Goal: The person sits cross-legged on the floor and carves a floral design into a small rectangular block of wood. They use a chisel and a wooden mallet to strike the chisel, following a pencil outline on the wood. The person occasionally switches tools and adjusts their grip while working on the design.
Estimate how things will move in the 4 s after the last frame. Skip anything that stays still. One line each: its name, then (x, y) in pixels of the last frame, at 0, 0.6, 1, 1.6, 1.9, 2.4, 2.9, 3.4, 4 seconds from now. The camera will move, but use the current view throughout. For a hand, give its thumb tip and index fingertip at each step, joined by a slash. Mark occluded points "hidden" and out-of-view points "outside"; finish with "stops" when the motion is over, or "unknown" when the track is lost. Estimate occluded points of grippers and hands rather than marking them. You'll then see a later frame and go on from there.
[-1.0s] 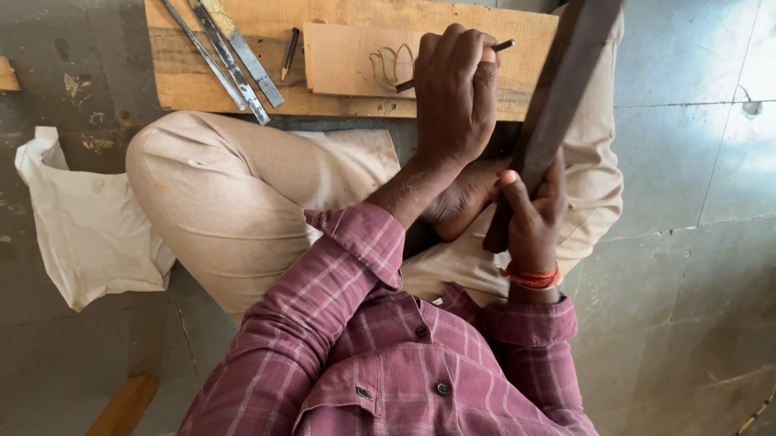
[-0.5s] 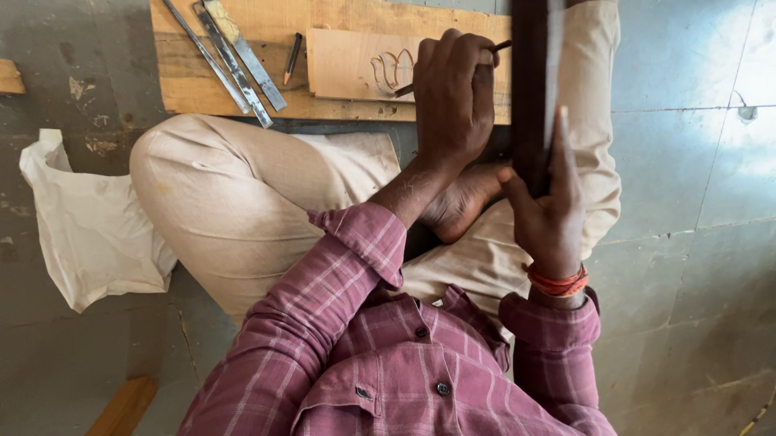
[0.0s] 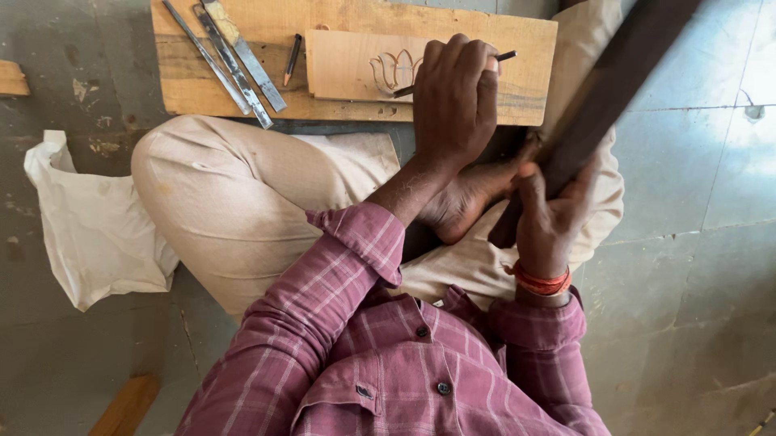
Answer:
thin dark metal chisel: (455, 74) (454, 79) (455, 83) (457, 94) (456, 98) (453, 100) stops
long dark wooden mallet stick: (597, 103) (529, 104) (535, 110) (560, 138) (578, 149) (533, 141) (532, 142) (574, 149) (516, 140)
left hand: (490, 60)/(488, 68) (491, 75)/(487, 80) (489, 81)/(486, 88) (494, 96)/(487, 102) (493, 104)/(484, 111) (490, 105)/(480, 111) (488, 109)/(477, 114) stops
right hand: (518, 166)/(574, 129) (495, 178)/(549, 127) (493, 182)/(537, 138) (490, 185)/(542, 150) (496, 185)/(541, 159) (486, 191)/(539, 158) (481, 193)/(519, 161) (497, 192)/(537, 168) (472, 197)/(519, 165)

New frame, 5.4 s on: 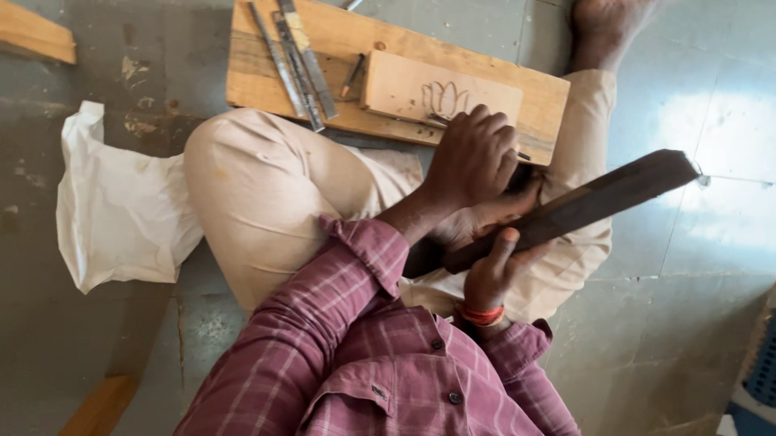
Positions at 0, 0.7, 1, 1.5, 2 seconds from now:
thin dark metal chisel: (480, 137) (469, 144) (467, 144) (465, 146) (462, 152)
long dark wooden mallet stick: (576, 208) (552, 201) (523, 190) (549, 210) (537, 212)
left hand: (512, 150)/(500, 149) (502, 157)/(489, 159) (499, 158)/(487, 165) (495, 164)/(481, 169) (491, 170)/(475, 174)
right hand: (504, 229)/(545, 216) (493, 233)/(535, 216) (478, 231)/(511, 204) (494, 235)/(534, 214) (480, 236)/(521, 214)

